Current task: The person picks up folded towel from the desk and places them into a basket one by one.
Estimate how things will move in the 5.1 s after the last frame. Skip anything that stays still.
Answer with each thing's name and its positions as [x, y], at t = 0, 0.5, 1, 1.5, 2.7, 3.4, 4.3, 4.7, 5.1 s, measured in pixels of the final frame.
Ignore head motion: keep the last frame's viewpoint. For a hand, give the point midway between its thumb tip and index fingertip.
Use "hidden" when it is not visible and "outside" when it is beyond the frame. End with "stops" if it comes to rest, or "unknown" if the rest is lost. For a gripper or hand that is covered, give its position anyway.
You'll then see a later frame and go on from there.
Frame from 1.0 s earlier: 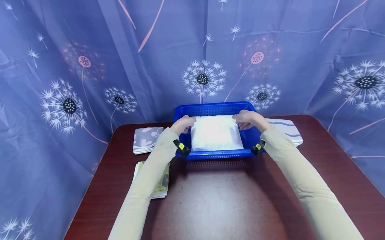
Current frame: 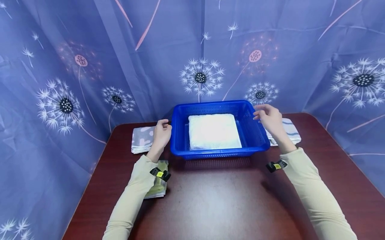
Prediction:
folded towel with blue wavy stripes: [289, 131] [289, 131] [289, 131] [289, 131] [277, 131] [277, 135] [278, 140] [277, 143] [276, 145]
left hand: [171, 123] [176, 136] [179, 140] stops
right hand: [261, 108] [278, 114] [294, 122] [299, 126] [295, 128] [294, 130] [292, 131] [292, 133] [291, 135]

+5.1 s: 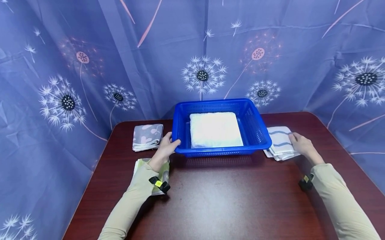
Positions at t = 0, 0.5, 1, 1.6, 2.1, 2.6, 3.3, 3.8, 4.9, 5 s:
folded towel with blue wavy stripes: [280, 143] [281, 143] [281, 145] [280, 147] [280, 148] [280, 150] [280, 153] stops
right hand: [293, 134] [293, 134] [292, 135] [292, 136] [291, 138] [291, 139] [290, 141] [289, 142] [287, 140] [286, 140]

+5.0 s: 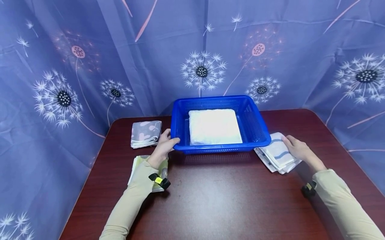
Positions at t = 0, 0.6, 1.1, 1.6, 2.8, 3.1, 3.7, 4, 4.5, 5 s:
folded towel with blue wavy stripes: [278, 153] [278, 155] [280, 157] [281, 160] [280, 163] [278, 163] [276, 165] [275, 165] stops
right hand: [286, 138] [286, 141] [288, 142] [288, 145] [287, 148] [287, 148] [285, 149] [283, 150] stops

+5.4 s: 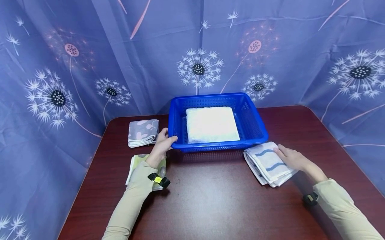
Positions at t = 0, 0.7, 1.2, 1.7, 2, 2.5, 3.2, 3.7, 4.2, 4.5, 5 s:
folded towel with blue wavy stripes: [270, 163] [269, 164] [268, 164] [266, 164] [266, 165] [265, 165] [262, 166] [261, 166] [259, 167] [257, 168] [254, 169]
right hand: [278, 148] [276, 148] [275, 148] [274, 148] [273, 148] [272, 149] [270, 150] [269, 150] [267, 151] [265, 152] [263, 152]

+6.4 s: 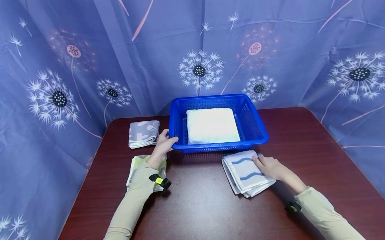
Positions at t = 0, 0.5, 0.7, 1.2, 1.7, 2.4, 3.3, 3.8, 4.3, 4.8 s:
folded towel with blue wavy stripes: [248, 173] [245, 174] [245, 174] [242, 175] [239, 175] [235, 176] [232, 176] [228, 177] [226, 177] [225, 177]
right hand: [257, 159] [254, 161] [253, 161] [252, 162] [249, 163] [246, 163] [242, 165] [240, 168] [238, 168] [237, 168]

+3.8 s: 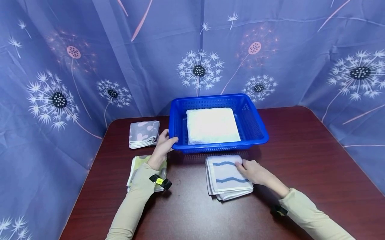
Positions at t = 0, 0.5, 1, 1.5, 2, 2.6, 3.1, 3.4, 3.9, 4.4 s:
left hand: [178, 136] [179, 136] [178, 137] [178, 133] [175, 149] [189, 160] [199, 165] [202, 166] [207, 170] [208, 165]

